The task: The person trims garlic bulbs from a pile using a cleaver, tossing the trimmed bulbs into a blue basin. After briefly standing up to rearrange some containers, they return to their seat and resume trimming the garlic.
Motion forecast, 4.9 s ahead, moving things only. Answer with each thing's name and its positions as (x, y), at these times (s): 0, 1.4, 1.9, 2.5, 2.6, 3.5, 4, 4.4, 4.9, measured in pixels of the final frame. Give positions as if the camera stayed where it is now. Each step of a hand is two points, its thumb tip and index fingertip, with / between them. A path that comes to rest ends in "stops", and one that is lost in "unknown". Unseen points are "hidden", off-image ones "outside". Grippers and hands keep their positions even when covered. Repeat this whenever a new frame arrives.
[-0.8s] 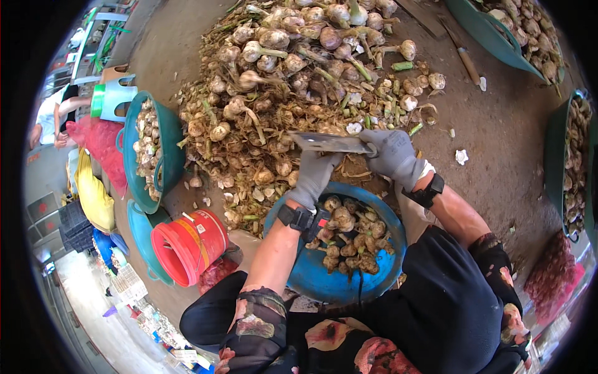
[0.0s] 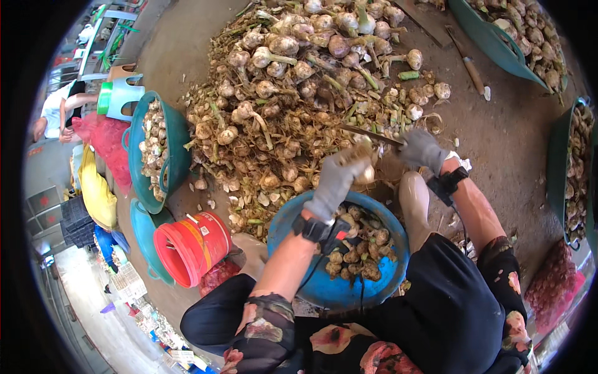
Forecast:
metal cleaver: (376, 137) (341, 164) (340, 169) (399, 136) (415, 137) (339, 169) (355, 167) (423, 130) (413, 145)
tan garlic bulb: (363, 171) (315, 155) (333, 160) (347, 227) (347, 227) hidden hidden hidden hidden
large garlic bulb with stem: (283, 45) (283, 45) (283, 45) (289, 42) (292, 61) (324, 151) (344, 158) (387, 247) (359, 243)
small garlic bulb: hidden hidden hidden hidden hidden (367, 114) (367, 114) (367, 114) (363, 148)
left hand: (360, 154)/(364, 159) (311, 150)/(328, 147) (312, 160)/(324, 157) (304, 47)/(275, 40) (301, 60)/(291, 56) (341, 155)/(345, 153) (325, 163)/(338, 161) (390, 188)/(389, 175) (373, 138)/(358, 131)
right hand: (397, 150)/(399, 146) (387, 167)/(384, 160) (370, 167)/(368, 158) (410, 160)/(412, 153) (421, 160)/(424, 153) (386, 171)/(384, 162) (383, 173)/(379, 161) (430, 153)/(432, 147) (417, 155)/(416, 148)

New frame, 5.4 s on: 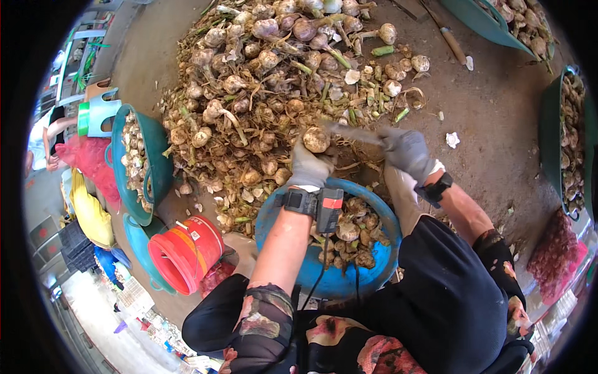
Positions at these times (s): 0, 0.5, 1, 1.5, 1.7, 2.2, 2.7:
metal cleaver: (357, 135) (362, 129) (381, 117) (350, 114) (337, 124) (319, 157) (381, 118)
small garlic bulb: (316, 140) (320, 146) (335, 211) (335, 211) (335, 211) hidden hidden
large purplish garlic bulb: (265, 28) (265, 28) (268, 26) (318, 132) (335, 161) (311, 138) (315, 156)
left hand: (304, 129)/(315, 127) (311, 134)/(321, 135) (273, 38)/(279, 16) (304, 116)/(318, 111) (330, 138)/(339, 135) (321, 144)/(327, 137) (313, 146)/(329, 149)
right hand: (385, 144)/(384, 139) (383, 144)/(382, 137) (395, 141)/(398, 135) (371, 130)/(371, 121) (366, 132)/(364, 126) (362, 155)/(355, 145) (396, 137)/(394, 128)

